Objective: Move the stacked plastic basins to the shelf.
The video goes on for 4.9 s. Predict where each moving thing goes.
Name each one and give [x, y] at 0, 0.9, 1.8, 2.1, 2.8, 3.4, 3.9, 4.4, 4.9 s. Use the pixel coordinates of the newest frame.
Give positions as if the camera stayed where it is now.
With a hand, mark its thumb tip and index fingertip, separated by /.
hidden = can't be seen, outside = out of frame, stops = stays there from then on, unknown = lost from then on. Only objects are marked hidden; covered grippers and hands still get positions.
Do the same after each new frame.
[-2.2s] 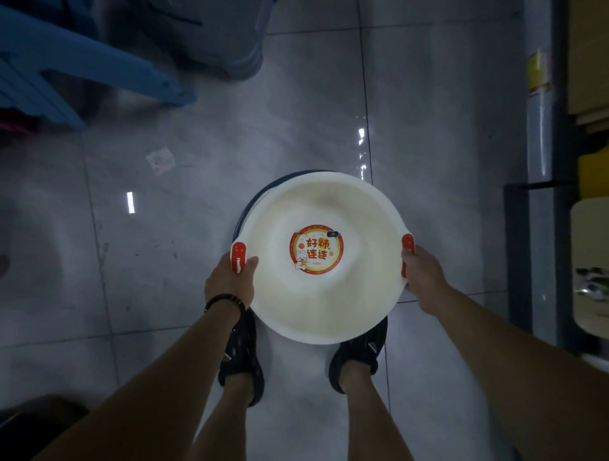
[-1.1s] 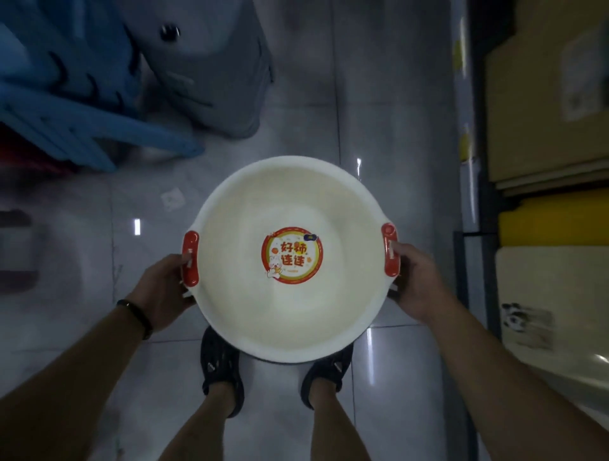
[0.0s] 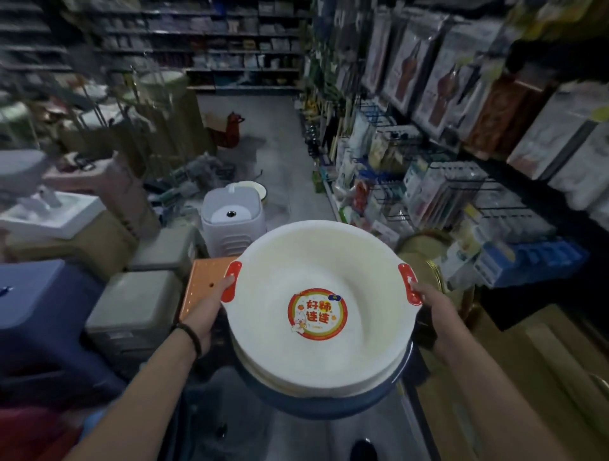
stack of basins, white top one with red handles: [321, 312] [303, 155] [264, 118] [254, 133] [246, 175] [243, 178] [237, 134] hidden hidden
left hand: [236, 274]/[246, 290] [259, 133]/[261, 150] [236, 115]/[238, 124] [227, 131]/[232, 143] [233, 183]/[233, 187] [235, 188]/[231, 195] [217, 142]/[216, 146] [232, 111]/[235, 117] [281, 152]/[282, 155]
right hand: [406, 285]/[400, 303] [341, 137]/[340, 145] [284, 105]/[284, 110] [269, 123]/[268, 128] [253, 169]/[255, 171] [254, 171]/[253, 172] [231, 137]/[228, 141] [224, 112]/[217, 117] [263, 137]/[255, 145]

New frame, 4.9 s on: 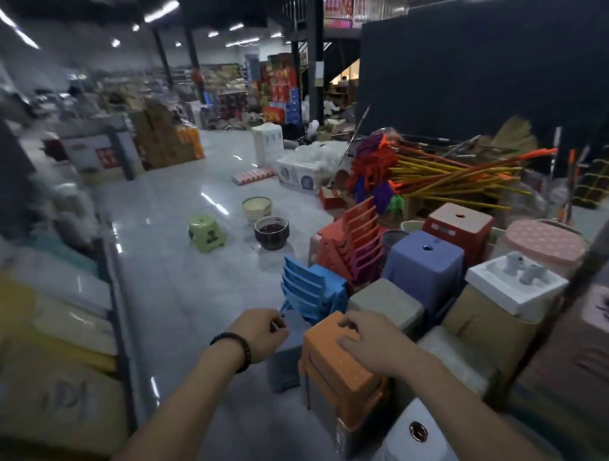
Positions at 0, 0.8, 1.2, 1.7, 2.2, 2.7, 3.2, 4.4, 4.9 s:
stack of cream basins with green rim: [257, 209] [257, 209] [257, 209] [257, 209] [257, 209] [257, 209] [257, 209] [259, 200] [265, 163]
left hand: [288, 328]/[286, 332] [194, 217]/[194, 219] [188, 183]/[187, 186] [200, 164]/[199, 167] [210, 155]/[210, 158] [229, 152]/[229, 154] [244, 172]/[242, 174] [249, 193]/[251, 196] [260, 157]/[259, 156]
right hand: [336, 334]/[338, 322] [220, 216]/[225, 212] [211, 186]/[217, 186] [222, 167]/[224, 167] [227, 160]/[228, 162] [245, 159]/[248, 162] [260, 181]/[259, 183] [270, 198]/[268, 204] [272, 161]/[272, 168]

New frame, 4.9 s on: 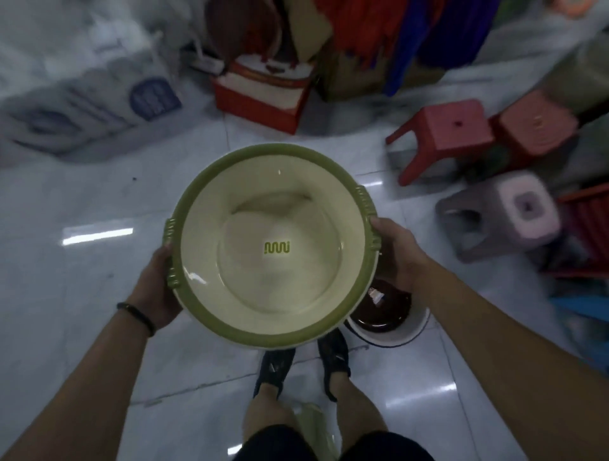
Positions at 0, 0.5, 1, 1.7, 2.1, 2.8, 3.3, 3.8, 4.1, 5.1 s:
stack of cream basins with green rim: [273, 244] outside outside hidden hidden outside outside outside outside outside
left hand: [181, 248]/[205, 258] [607, 222]/[581, 256] outside unknown
right hand: [367, 222]/[353, 237] outside unknown

